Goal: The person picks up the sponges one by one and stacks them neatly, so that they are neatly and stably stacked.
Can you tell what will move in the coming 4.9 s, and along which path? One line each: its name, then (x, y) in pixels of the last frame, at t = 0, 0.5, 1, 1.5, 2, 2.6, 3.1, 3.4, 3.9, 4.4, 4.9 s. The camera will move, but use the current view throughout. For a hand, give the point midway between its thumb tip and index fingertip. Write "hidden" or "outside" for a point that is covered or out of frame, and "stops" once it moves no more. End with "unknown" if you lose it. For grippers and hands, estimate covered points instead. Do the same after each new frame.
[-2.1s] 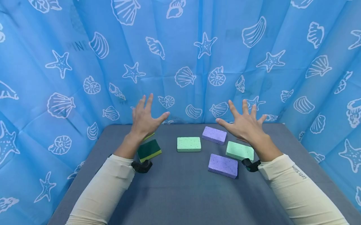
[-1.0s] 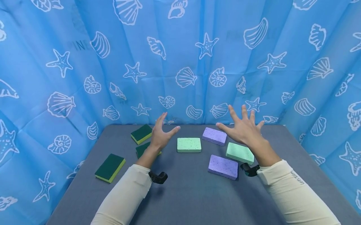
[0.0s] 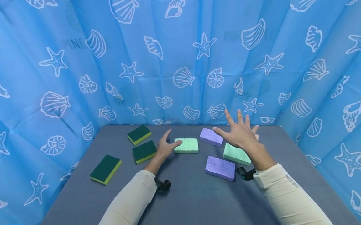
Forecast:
left hand: (180, 134) (181, 139) (182, 143) stops

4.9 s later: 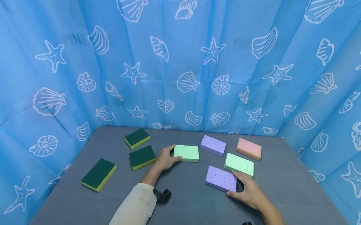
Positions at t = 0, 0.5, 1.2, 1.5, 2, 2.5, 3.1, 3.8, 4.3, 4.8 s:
purple sponge: (221, 179) (221, 176) (219, 163) (213, 157) (208, 152) (201, 149) (193, 147) (189, 146) (188, 148) (187, 149)
right hand: (233, 183) (233, 178) (231, 166) (226, 159) (220, 155) (212, 151) (204, 148) (201, 146) (200, 148) (199, 149)

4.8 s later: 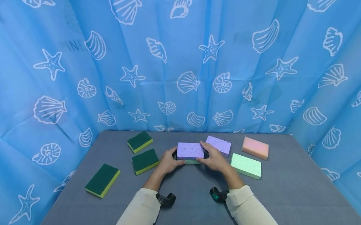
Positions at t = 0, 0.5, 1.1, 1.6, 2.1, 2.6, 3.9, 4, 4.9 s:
right hand: (202, 150) (203, 150) (203, 150) (202, 151) (205, 149) (216, 141) (261, 144) (263, 145) (261, 157)

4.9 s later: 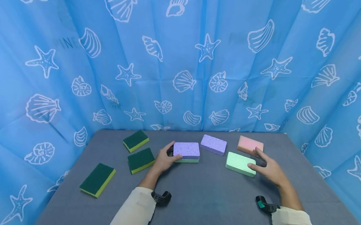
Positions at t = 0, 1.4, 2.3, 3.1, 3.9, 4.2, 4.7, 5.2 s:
light green sponge: (241, 164) (241, 163) (242, 159) (240, 154) (237, 152) (235, 150) (225, 147) (217, 145)
right hand: (256, 156) (251, 165) (253, 162) (251, 156) (248, 152) (245, 150) (236, 148) (227, 146)

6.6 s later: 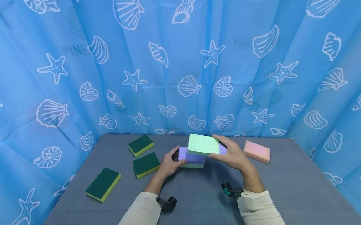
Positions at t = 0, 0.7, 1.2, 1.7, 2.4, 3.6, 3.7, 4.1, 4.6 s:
light green sponge: (204, 145) (197, 145) (194, 147) (193, 149) stops
right hand: (214, 145) (207, 145) (204, 147) (203, 148) (202, 150) unknown

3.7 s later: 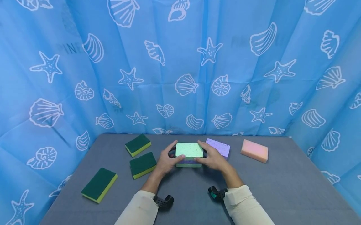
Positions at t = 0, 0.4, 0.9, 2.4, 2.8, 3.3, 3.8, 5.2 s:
purple sponge: (218, 148) (218, 148) (218, 148) (218, 148) (218, 148) (217, 148) (219, 147) (222, 140)
right hand: (199, 149) (199, 149) (207, 144) (230, 147) (228, 149) (229, 151) (231, 149) (234, 142)

